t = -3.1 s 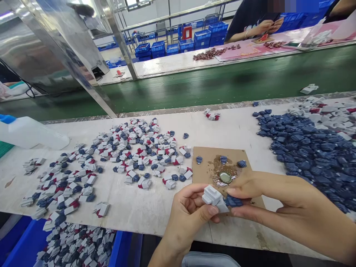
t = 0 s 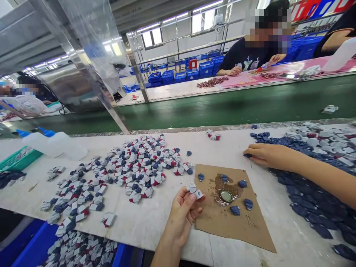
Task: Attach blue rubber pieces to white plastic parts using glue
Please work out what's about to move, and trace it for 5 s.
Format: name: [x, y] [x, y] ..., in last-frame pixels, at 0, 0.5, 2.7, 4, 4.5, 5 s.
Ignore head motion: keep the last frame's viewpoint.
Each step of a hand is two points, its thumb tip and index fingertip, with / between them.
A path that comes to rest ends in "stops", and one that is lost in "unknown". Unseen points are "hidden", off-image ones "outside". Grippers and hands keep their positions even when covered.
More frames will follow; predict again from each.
blue rubber piece: [248, 155] [236, 183] hidden hidden hidden hidden
white plastic part: hidden hidden outside [210, 200] [202, 195] [203, 195]
blue rubber piece: hidden hidden hidden hidden [270, 182] [231, 195]
right hand: [249, 157]/[244, 157] [238, 182]/[228, 179] outside [269, 169]/[271, 171] [271, 179]/[262, 181] [229, 194]/[235, 199]

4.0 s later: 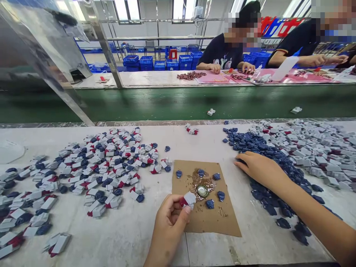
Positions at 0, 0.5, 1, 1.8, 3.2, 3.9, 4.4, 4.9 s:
white plastic part: [188, 200] [181, 196] [181, 197] [190, 205] [203, 232] hidden hidden hidden
blue rubber piece: hidden [237, 173] [207, 191] [200, 210] hidden hidden hidden hidden
white plastic part: [211, 112] [211, 112] [211, 112] [211, 112] [211, 112] [211, 112] [144, 109] [150, 114]
left hand: [191, 204]/[189, 203] [184, 199]/[184, 197] [186, 200]/[186, 198] [195, 211]/[194, 210] [199, 220]/[213, 222] [134, 192]/[132, 170] [146, 112]/[141, 109] [146, 108]/[149, 115]
right hand: [237, 161]/[237, 163] [238, 170]/[231, 172] [205, 190]/[211, 194] [198, 212]/[209, 216] [211, 185]/[182, 223] [238, 162]/[236, 163] unknown

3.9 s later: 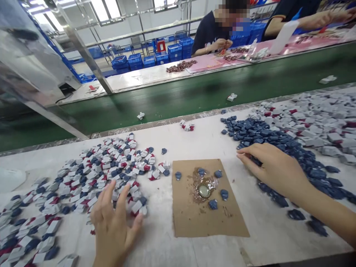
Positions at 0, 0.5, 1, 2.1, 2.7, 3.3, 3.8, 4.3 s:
white plastic part: [141, 116] [134, 116] [137, 121] [182, 239] [187, 237] hidden hidden hidden
blue rubber piece: hidden hidden [234, 181] [197, 224] [197, 230] hidden hidden hidden
white plastic part: [232, 97] [232, 97] [232, 97] [232, 97] [232, 97] [232, 97] [173, 106] [154, 168]
left hand: [132, 206]/[127, 184] [138, 117]/[132, 115] [133, 115]/[138, 121] [197, 241]/[190, 226] [198, 237]/[195, 233] [133, 200]/[123, 183] [176, 109]/[173, 106] [150, 159]/[158, 158]

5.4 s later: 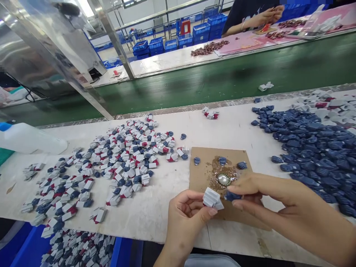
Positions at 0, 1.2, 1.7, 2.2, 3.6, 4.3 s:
white plastic part: [266, 86] [266, 86] [232, 87] hidden [204, 205] [215, 209]
left hand: [219, 205]/[206, 202] [215, 108]/[216, 96] [234, 92]/[227, 90] unknown
right hand: [233, 199]/[229, 196] [303, 160]/[288, 158] [280, 117]/[274, 121] [246, 130]/[248, 126] [225, 207]/[227, 208] [221, 213]/[231, 220]

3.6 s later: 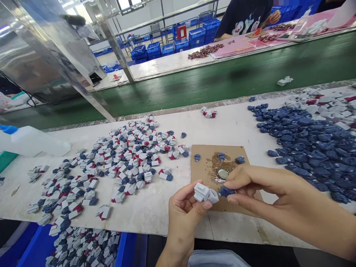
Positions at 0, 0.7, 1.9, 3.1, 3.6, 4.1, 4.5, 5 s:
white plastic part: [205, 194] [216, 199] hidden hidden hidden hidden hidden hidden
blue rubber piece: [226, 191] [228, 199] hidden hidden hidden hidden hidden hidden
white plastic part: [285, 81] [285, 81] [285, 81] [285, 81] [210, 83] [220, 72] [237, 52] [178, 164]
pile of assembled white, red and blue parts: [114, 162] [114, 162] [101, 167] [108, 158] [101, 159] stops
left hand: [216, 199]/[200, 181] [226, 209]/[214, 193] [122, 187]/[129, 179] [159, 169]/[162, 154] unknown
right hand: [224, 194]/[227, 195] [222, 201]/[231, 208] [129, 204]/[127, 174] [158, 132]/[160, 125] [204, 98]/[206, 93] [239, 96]/[241, 92] [240, 96]/[239, 96] [229, 151]/[222, 151]

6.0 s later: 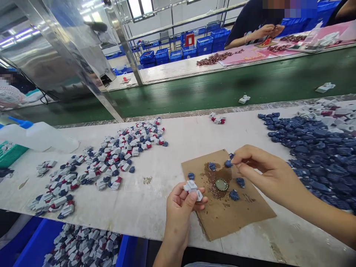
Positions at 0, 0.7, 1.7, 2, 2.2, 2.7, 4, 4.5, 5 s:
white plastic part: [193, 190] [196, 186] [207, 197] [170, 183] [149, 169] hidden [143, 165] stops
blue rubber piece: [232, 156] [220, 181] [219, 199] [177, 187] hidden hidden hidden hidden hidden
white plastic part: [244, 99] [244, 99] [244, 99] [244, 99] [244, 99] [203, 95] [190, 192] [212, 199] [215, 196]
left hand: [197, 188]/[195, 184] [200, 191]/[197, 179] [211, 207]/[208, 191] [173, 191]/[172, 175] [153, 166]/[146, 152] [199, 103]/[195, 101] [193, 195]/[196, 201] [215, 205]/[220, 211] [219, 201]/[229, 205]
right hand: [231, 162]/[234, 169] [227, 186]/[227, 190] [215, 197]/[211, 193] [208, 182]/[199, 171] [241, 159]/[228, 152] [299, 134]/[291, 138] [211, 182]/[226, 189] [220, 183]/[236, 202] [217, 183]/[234, 204]

